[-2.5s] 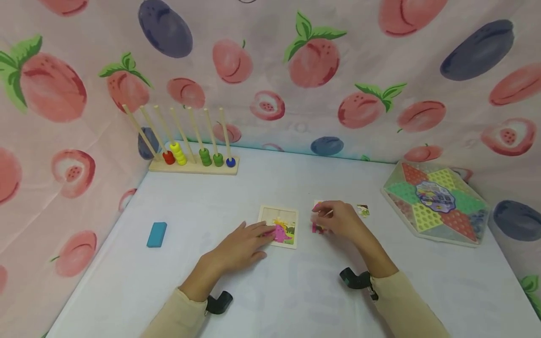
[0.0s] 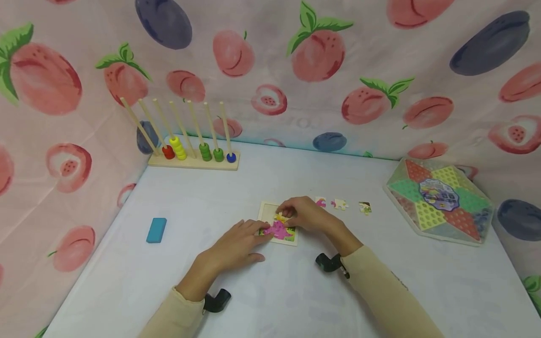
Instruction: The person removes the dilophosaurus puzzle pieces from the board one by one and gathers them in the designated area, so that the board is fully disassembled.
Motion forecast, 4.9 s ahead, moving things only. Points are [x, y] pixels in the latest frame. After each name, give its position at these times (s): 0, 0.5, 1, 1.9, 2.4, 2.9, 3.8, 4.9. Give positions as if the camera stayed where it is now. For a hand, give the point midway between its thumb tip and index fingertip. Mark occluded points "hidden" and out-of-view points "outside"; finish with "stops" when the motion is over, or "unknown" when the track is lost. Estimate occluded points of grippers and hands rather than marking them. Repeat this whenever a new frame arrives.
pink and yellow puzzle piece: [280, 222] [282, 221] [281, 217] [324, 202] [341, 222] stops
right hand: [282, 219] [284, 220] [285, 214] [328, 198] [344, 218] [342, 224] [342, 227] [337, 213]

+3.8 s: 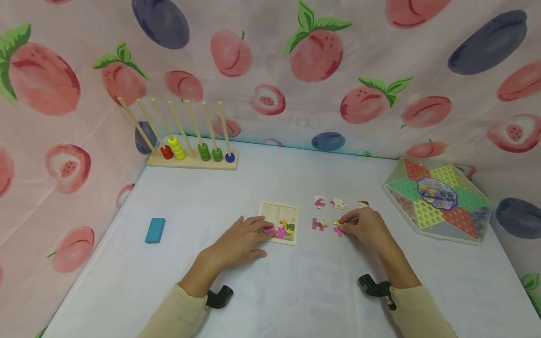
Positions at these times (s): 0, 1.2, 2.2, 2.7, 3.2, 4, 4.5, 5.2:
yellow, white and green puzzle piece: [288, 224] [288, 224] [287, 223] [287, 223] [288, 223] [288, 222] [288, 222] [291, 212]
right hand: [340, 226] [335, 212] [287, 223] [286, 224] [287, 224] [286, 224] [286, 224] [290, 213]

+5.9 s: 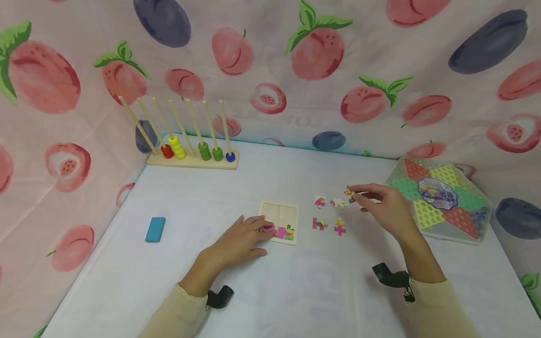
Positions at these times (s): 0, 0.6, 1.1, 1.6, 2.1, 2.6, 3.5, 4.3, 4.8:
yellow, white and green puzzle piece: [350, 194] [368, 219] [366, 227] stops
right hand: [351, 192] [369, 219] [368, 228] [369, 230] [369, 231] [370, 231] [360, 220] [303, 213] [276, 224]

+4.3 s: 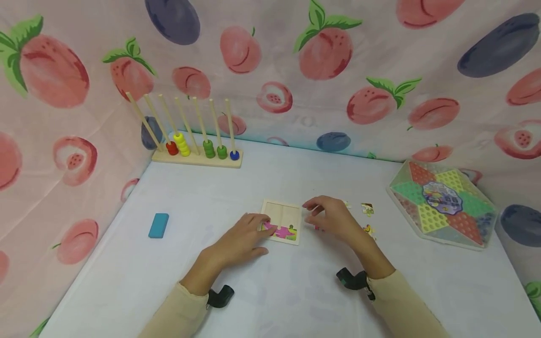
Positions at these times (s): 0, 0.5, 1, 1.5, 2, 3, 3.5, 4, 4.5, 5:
pink and lime puzzle corner piece: [265, 228] [265, 228] [265, 228] [267, 229] [267, 229] [267, 228] [268, 228] [270, 223] [298, 208] [323, 224]
left hand: [273, 240] [268, 242] [264, 240] [260, 238] [259, 240] unknown
right hand: [306, 214] [279, 224] [275, 225] [273, 225] [273, 225] [272, 225] [273, 230] [274, 227] [298, 211] [324, 221]

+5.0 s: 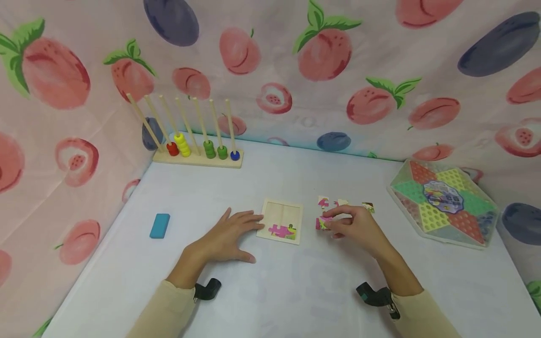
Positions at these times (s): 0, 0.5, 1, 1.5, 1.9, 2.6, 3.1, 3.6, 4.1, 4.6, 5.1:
pink and lime puzzle corner piece: [324, 223] [320, 248] [319, 252] stops
right hand: [325, 221] [320, 246] [320, 250] [320, 252] [321, 252] [321, 251] [311, 226] [284, 220] [278, 231] stops

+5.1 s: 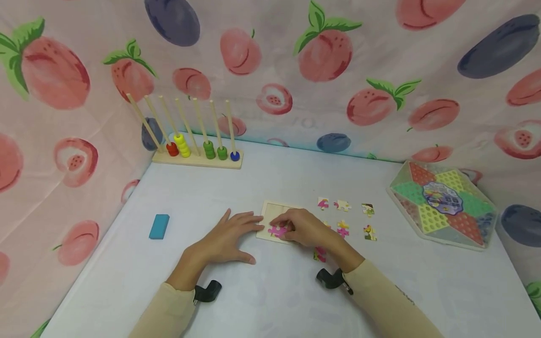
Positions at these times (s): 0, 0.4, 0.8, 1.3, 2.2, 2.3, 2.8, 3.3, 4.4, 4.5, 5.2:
mostly pink puzzle piece: [278, 231] [278, 231] [278, 231] [279, 226] [311, 214] [319, 213] [344, 237] [344, 255] stops
right hand: [277, 231] [279, 232] [278, 233] [278, 229] [315, 216] [323, 216] [348, 236] [348, 254] [346, 258] [347, 258] [344, 253]

